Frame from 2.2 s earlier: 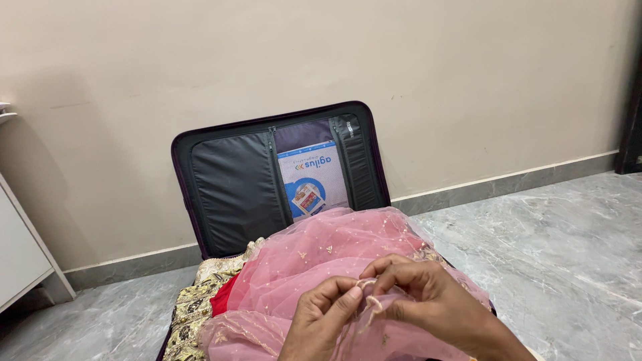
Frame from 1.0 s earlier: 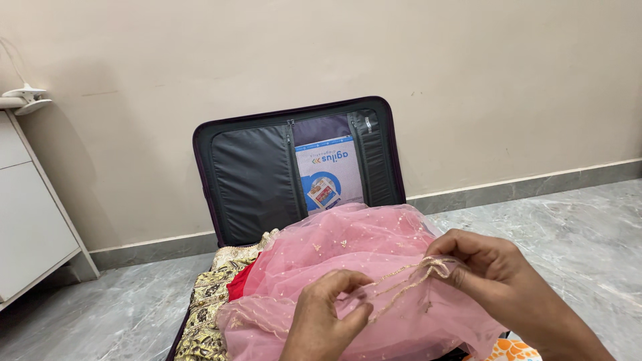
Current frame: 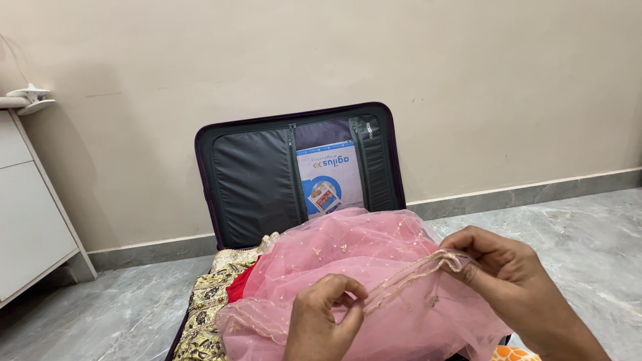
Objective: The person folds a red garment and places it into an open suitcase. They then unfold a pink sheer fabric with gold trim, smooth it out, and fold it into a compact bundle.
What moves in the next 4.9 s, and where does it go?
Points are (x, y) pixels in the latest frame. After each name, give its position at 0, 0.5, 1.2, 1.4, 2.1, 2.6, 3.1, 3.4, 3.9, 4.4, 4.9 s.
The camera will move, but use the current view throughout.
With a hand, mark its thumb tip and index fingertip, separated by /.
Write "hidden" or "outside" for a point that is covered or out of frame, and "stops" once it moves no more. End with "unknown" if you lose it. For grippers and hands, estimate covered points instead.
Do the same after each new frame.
left hand: (357, 302)/(359, 295) (361, 308)/(365, 295) (350, 298)/(356, 285) (352, 298)/(363, 288) (350, 298)/(361, 292) (357, 304)/(365, 298) (366, 316)/(370, 299) (380, 327)/(376, 308) (381, 329)/(383, 315) (357, 311)/(358, 307) (360, 311)/(365, 303)
right hand: (450, 265)/(443, 257) (452, 264)/(445, 257) (458, 262)/(451, 254) (459, 262)/(453, 253) (462, 262)/(455, 251) (465, 260)/(459, 252) (466, 259)/(459, 251) (465, 257)/(459, 250) (458, 256)/(449, 248) (461, 255)/(450, 248) (470, 245)/(462, 242)

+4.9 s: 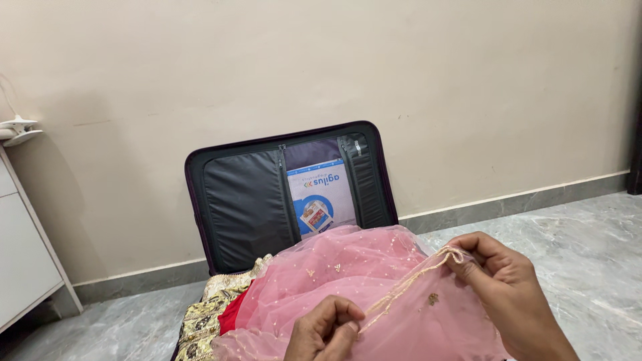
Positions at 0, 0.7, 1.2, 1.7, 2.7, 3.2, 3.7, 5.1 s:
pink sheer fabric with gold trim: (356, 283) (361, 282) (361, 283) (349, 290) (353, 288) (357, 299) stops
left hand: (353, 329)/(357, 320) (349, 319)/(348, 314) (336, 312)/(335, 322) (386, 331)/(378, 327) (357, 327)/(342, 319) (286, 334)/(267, 322) (264, 356)/(251, 335) outside/(268, 346)
right hand: (456, 257)/(448, 253) (463, 258)/(450, 256) (451, 262)/(434, 269) (458, 253)/(443, 262) (412, 292)/(409, 282) (457, 258)/(453, 251) (450, 259)/(446, 252) (448, 259)/(443, 254)

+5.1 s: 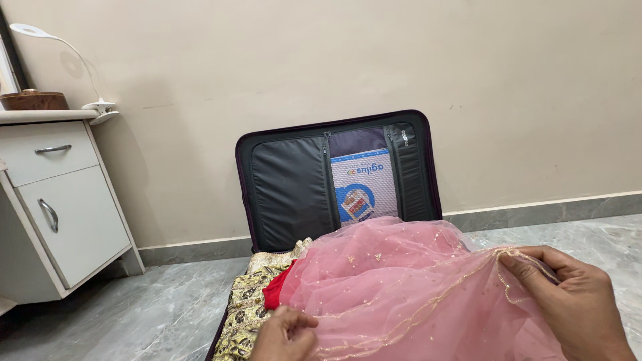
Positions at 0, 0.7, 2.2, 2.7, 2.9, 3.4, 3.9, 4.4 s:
pink sheer fabric with gold trim: (403, 293) (407, 293) (401, 293) (378, 141) (375, 201) (348, 265) (359, 273) (358, 271)
left hand: (305, 338)/(310, 324) (323, 353)/(311, 313) (245, 292)/(252, 283) (177, 27)/(182, 7) (172, 124)/(176, 111) (233, 200)/(237, 195) (341, 209)/(337, 207) (352, 216)/(338, 201)
right hand: (511, 260)/(506, 255) (512, 259)/(503, 255) (524, 259)/(515, 252) (546, 1)/(545, 16) (501, 165)/(486, 165) (398, 257)/(388, 260) (348, 223)/(347, 224) (341, 216)/(345, 220)

